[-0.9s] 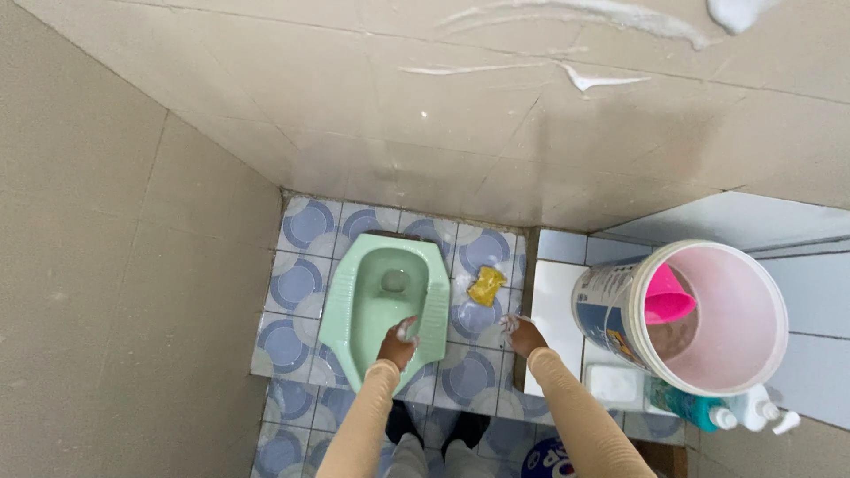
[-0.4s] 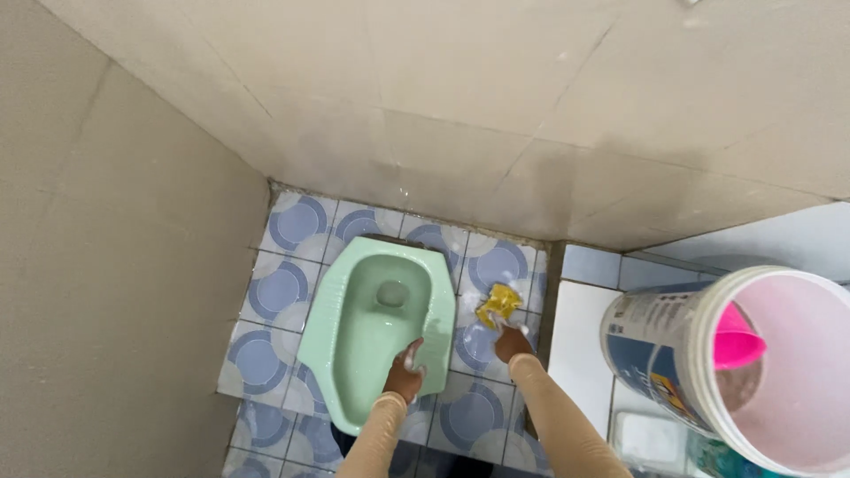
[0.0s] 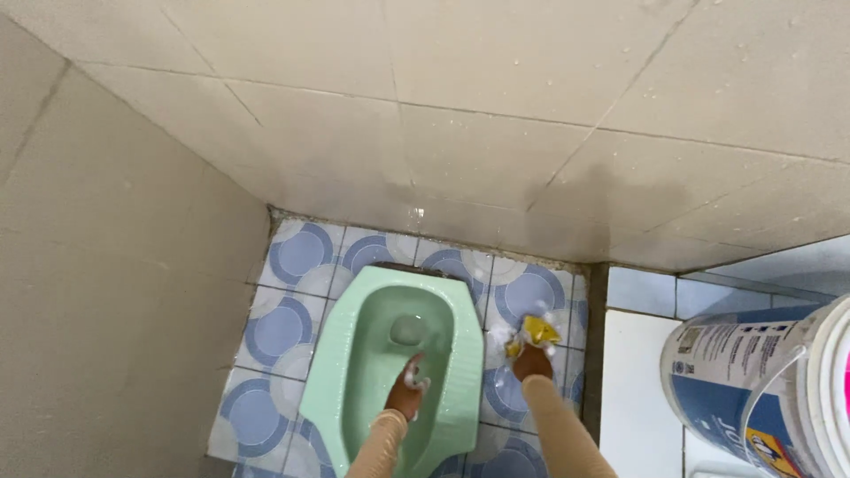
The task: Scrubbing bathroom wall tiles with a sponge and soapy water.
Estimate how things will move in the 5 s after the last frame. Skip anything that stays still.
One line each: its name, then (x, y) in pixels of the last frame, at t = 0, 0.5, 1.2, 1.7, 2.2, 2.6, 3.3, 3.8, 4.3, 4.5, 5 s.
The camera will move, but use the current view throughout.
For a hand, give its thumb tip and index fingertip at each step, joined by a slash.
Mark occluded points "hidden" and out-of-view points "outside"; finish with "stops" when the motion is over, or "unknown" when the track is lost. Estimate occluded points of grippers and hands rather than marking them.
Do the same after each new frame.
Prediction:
yellow soapy sponge: (533, 335) (549, 88) outside hidden outside outside outside outside outside outside outside
left hand: (429, 380)/(423, 350) (448, 188)/(448, 140) unknown
right hand: (515, 355)/(519, 343) (501, 171)/(502, 142) outside outside outside outside outside outside outside outside outside

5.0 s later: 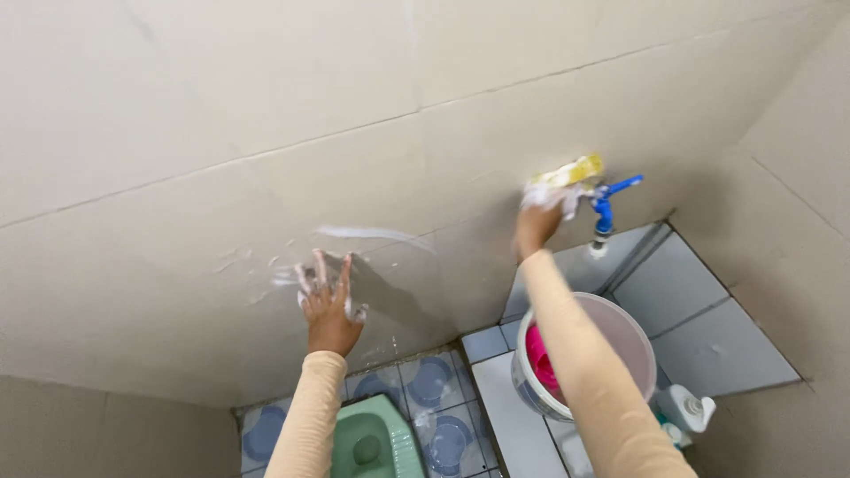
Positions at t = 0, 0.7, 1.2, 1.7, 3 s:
yellow soapy sponge: (566, 178) (356, 214) (112, 264) (67, 289) (54, 335)
left hand: (364, 311)/(351, 258) (245, 371)/(210, 324) (123, 413)/(81, 372) (131, 409)/(89, 369) (102, 427)/(57, 397)
right hand: (529, 205)/(544, 192) (342, 248)/(358, 218) (132, 300)/(115, 267) (104, 323)/(77, 292) (95, 365)/(79, 338)

